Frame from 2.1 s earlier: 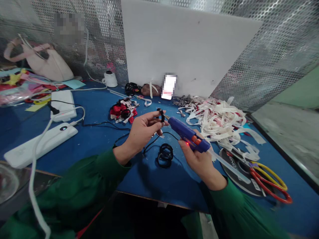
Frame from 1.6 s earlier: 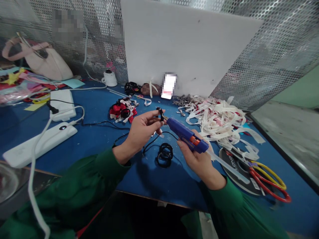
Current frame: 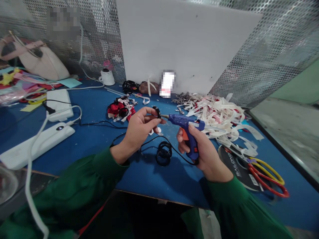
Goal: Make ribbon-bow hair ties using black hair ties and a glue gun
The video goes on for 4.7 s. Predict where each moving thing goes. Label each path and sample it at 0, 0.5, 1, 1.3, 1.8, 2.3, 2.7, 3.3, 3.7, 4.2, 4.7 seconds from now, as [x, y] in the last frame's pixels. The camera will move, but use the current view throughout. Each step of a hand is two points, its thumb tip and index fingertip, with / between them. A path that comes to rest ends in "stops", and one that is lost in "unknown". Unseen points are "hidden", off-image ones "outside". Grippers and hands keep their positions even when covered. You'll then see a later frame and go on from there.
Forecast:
black hair tie: [157, 112] [158, 112] [152, 110] [150, 109] [150, 109] [152, 110] [156, 116] [155, 116] [158, 118] [164, 119] [166, 118]
white ribbon bow: [155, 131] [155, 131] [155, 131] [155, 131] [151, 132] [153, 129] [165, 116] [166, 118] [171, 123] [178, 125] [178, 128]
left hand: [163, 120]/[157, 116] [161, 119]/[157, 116] [155, 114]/[154, 110] [153, 112]/[151, 108] [154, 113]/[153, 109] [155, 114]/[155, 111] [164, 120]/[159, 116] [162, 121]/[158, 116] [165, 123]/[160, 118] [166, 124]/[166, 120] [169, 126]/[168, 123]
right hand: [188, 123]/[182, 135] [188, 121]/[181, 133] [186, 121]/[186, 126] [183, 126]/[186, 128] [162, 129]/[166, 135] [161, 129]/[162, 131] [171, 121]/[169, 126] [166, 126]/[164, 125] [168, 119]/[170, 122] [171, 121]/[172, 122] [169, 122]/[173, 123]

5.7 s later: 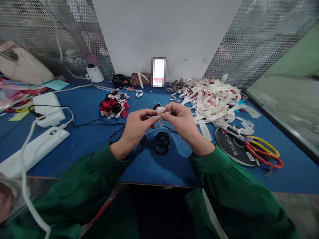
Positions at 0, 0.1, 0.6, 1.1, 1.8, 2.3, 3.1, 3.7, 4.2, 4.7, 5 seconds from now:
left hand: [162, 117]/[161, 114] [161, 115]/[160, 113] [160, 115]/[158, 114] [159, 114]/[158, 114] [156, 108]/[159, 117] [163, 118]/[159, 121] [162, 119]/[159, 124] [162, 118]/[158, 125] [159, 109]/[157, 124] [159, 118]/[157, 124] [162, 118]/[159, 124]

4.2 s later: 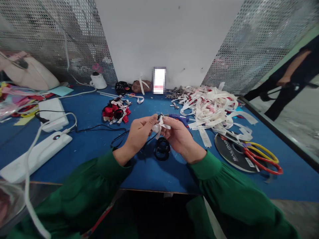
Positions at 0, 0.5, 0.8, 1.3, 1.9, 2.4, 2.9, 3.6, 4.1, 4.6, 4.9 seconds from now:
white ribbon bow: [160, 125] [162, 124] [163, 124] [162, 123] [163, 123] [131, 95] [112, 100] [112, 104] stops
black hair tie: hidden hidden hidden hidden hidden hidden hidden hidden [164, 143] [167, 137] [158, 120]
left hand: [160, 115]/[158, 129] [161, 124]/[158, 130] [163, 123]/[160, 130] [163, 124]/[160, 129] [163, 124]/[160, 127] [130, 99]/[129, 99] [113, 103]/[112, 99] [137, 106]/[135, 110] [160, 150]/[159, 146] [169, 135]/[160, 133] [158, 119]/[156, 121]
right hand: [162, 118]/[161, 120] [161, 119]/[162, 122] [161, 119]/[162, 121] [161, 118]/[162, 121] [161, 119]/[162, 121] [163, 117]/[162, 121] [155, 125]/[157, 128] [173, 113]/[173, 117] [184, 126]/[189, 128] [179, 125]/[186, 126] [178, 125]/[185, 128]

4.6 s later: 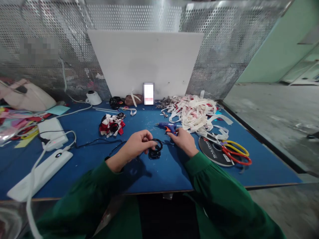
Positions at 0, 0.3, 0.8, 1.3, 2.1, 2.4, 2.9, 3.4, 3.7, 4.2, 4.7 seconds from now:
blue glue gun: [169, 127] [168, 126] [174, 115] [165, 122] [164, 126] [163, 127] [164, 127] [169, 137] [166, 140] stops
black hair tie: [157, 145] [149, 131] [147, 132] [153, 135] [158, 140] [158, 141] [156, 142] [148, 128] stops
left hand: [158, 143]/[151, 142] [149, 130]/[148, 131] [148, 132]/[149, 133] [151, 134]/[152, 136] [157, 142]/[159, 144] [157, 142]/[160, 144] [156, 138]/[160, 144] [150, 131]/[151, 128] stops
right hand: [168, 133]/[175, 133] [167, 132]/[174, 134] [173, 125]/[174, 125] [160, 134]/[162, 133] [158, 138]/[161, 136] [158, 138]/[161, 136] [159, 137]/[161, 136] [164, 147]/[165, 144] [161, 147]/[164, 147] [161, 148]/[167, 150] [160, 147]/[167, 150]

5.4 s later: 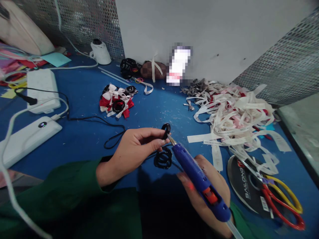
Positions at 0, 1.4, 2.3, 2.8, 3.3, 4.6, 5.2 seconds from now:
blue glue gun: [197, 177] [201, 174] [202, 160] [204, 157] hidden [197, 140] [186, 134]
black hair tie: [166, 131] [165, 131] [166, 131] [165, 130] [167, 134] [158, 128] [160, 132]
left hand: [169, 141]/[171, 135] [169, 140]/[169, 137] [166, 140]/[165, 133] [165, 138]/[165, 132] [168, 140]/[168, 133] [156, 128]/[156, 123] [160, 134]/[159, 127]
right hand: [179, 170]/[190, 177] [180, 173]/[188, 178] [192, 167]/[184, 176] [195, 164]/[187, 175] unknown

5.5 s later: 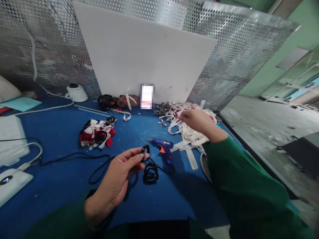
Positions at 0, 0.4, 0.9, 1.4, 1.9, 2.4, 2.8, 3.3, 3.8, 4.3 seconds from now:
black hair tie: [145, 153] [145, 152] [144, 152] [139, 145] [147, 139] [147, 143] [151, 147] [148, 145] stops
white ribbon bow: hidden hidden [171, 103] [167, 104] [161, 144] [156, 154] [156, 159] [153, 159] stops
left hand: [145, 155]/[144, 150] [145, 153]/[145, 150] [144, 152]/[143, 150] [139, 146]/[139, 142] [151, 140]/[149, 137] [154, 150]/[151, 144] [158, 154]/[155, 148] stops
right hand: [181, 117]/[182, 122] [175, 106]/[175, 103] [174, 104]/[174, 102] [168, 108]/[171, 109] [164, 150]/[166, 147] [158, 154]/[160, 153] [158, 152]/[160, 156] [157, 155]/[159, 160] [156, 156]/[159, 161] [153, 157]/[156, 163]

